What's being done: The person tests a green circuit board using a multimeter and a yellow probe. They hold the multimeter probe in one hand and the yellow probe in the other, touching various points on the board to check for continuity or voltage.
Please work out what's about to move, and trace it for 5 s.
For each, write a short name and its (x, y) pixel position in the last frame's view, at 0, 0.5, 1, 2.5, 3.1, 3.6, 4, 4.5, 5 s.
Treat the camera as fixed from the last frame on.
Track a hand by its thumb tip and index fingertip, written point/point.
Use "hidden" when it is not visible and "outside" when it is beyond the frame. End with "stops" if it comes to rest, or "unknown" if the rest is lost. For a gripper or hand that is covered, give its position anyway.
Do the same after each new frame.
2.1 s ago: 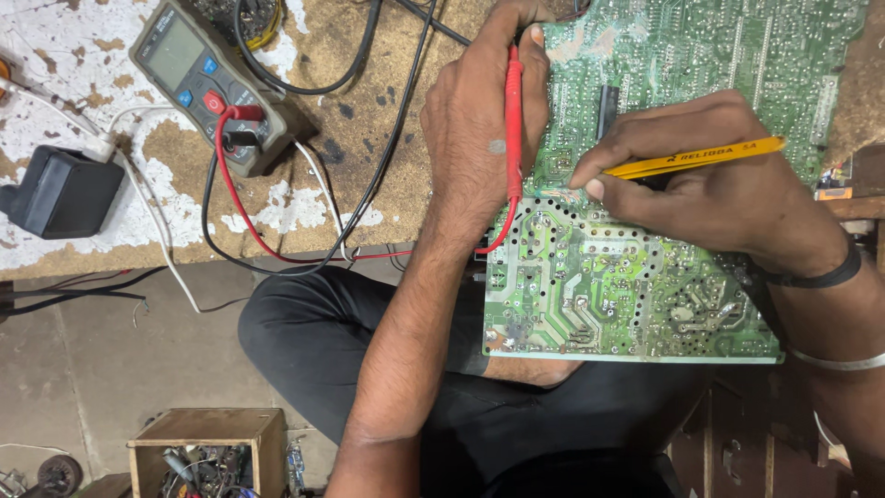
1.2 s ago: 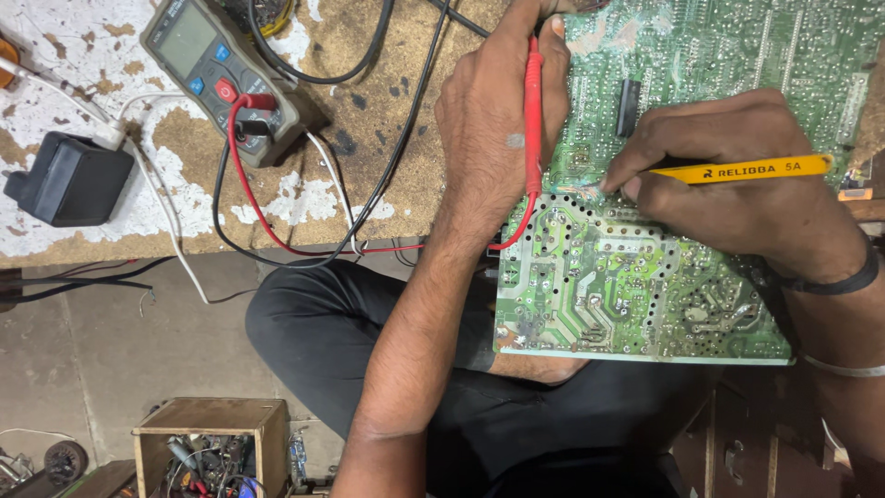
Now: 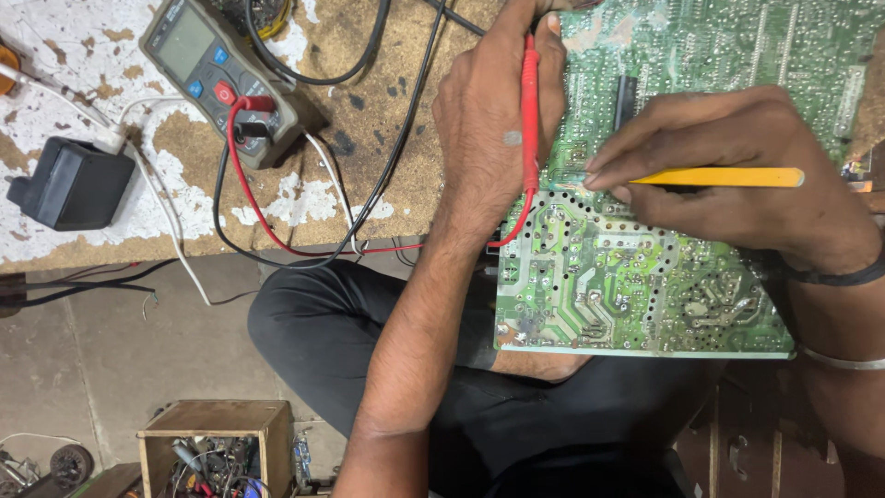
yellow tweezers: (700, 177) (716, 174) (695, 179) (696, 172) (685, 167) (712, 149) (711, 149) (698, 149) (723, 137)
green circuit board: (673, 160) (669, 160) (668, 163) (669, 167) (679, 170) (690, 161) stops
left hand: (553, 28)/(554, 2) (554, 33)/(539, 31) (552, 31)/(542, 25) (547, 28)/(545, 3) (553, 21)/outside (556, 16)/outside (559, 17)/outside stops
right hand: (621, 199)/(604, 180) (618, 186)/(617, 178) (609, 202)/(609, 190) (608, 182)/(599, 170) (611, 185)/(598, 176) (610, 186)/(605, 162) (614, 179)/(607, 170) (608, 181)/(606, 170) (624, 159)/(626, 141)

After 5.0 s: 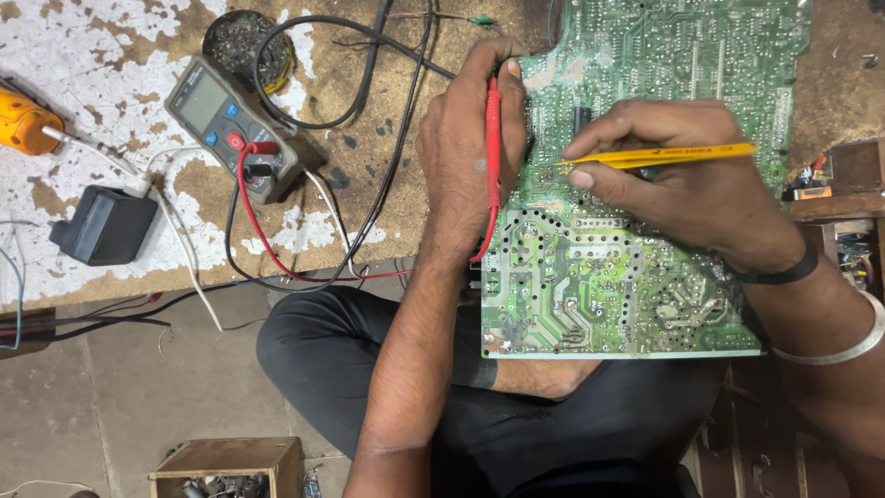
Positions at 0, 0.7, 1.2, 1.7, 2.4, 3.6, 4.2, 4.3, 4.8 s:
yellow tweezers: (655, 155) (650, 175) (651, 182) (659, 159) (694, 194) (680, 318) (680, 323) (669, 326) (672, 330)
left hand: (512, 66)/(513, 51) (513, 68)/(512, 51) (511, 70)/(511, 53) (515, 73)/(512, 54) (506, 78)/(505, 67) (506, 88)/(488, 100) (507, 84)/(498, 86) stops
right hand: (576, 180)/(577, 165) (581, 199)/(570, 191) (581, 210)/(570, 199) (575, 185)/(570, 157) (605, 222)/(596, 202) (611, 329)/(604, 314) (606, 332)/(601, 317) (603, 337)/(598, 319) (606, 340)/(596, 324)

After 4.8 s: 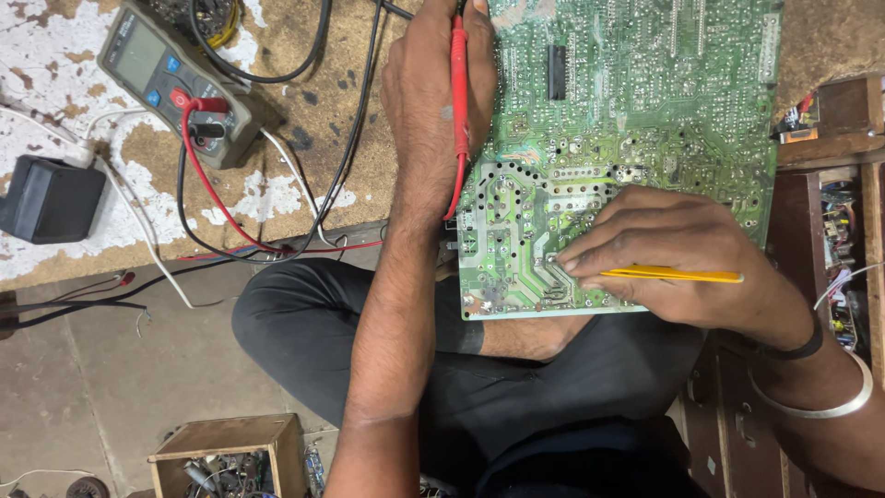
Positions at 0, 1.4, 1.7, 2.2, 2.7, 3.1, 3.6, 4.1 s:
yellow tweezers: (658, 274) (793, 148) (803, 91) (679, 64) (642, 116) (664, 73) (617, 132) (588, 158)
left hand: (479, 3)/(470, 8) outside outside outside outside outside stops
right hand: (589, 289)/(579, 272) (779, 133)/(741, 133) (814, 80)/(749, 92) (586, 104)/(578, 83) (584, 158)/(563, 146) (596, 114)/(570, 94) (603, 219)/(553, 165) (579, 261)/(522, 175)

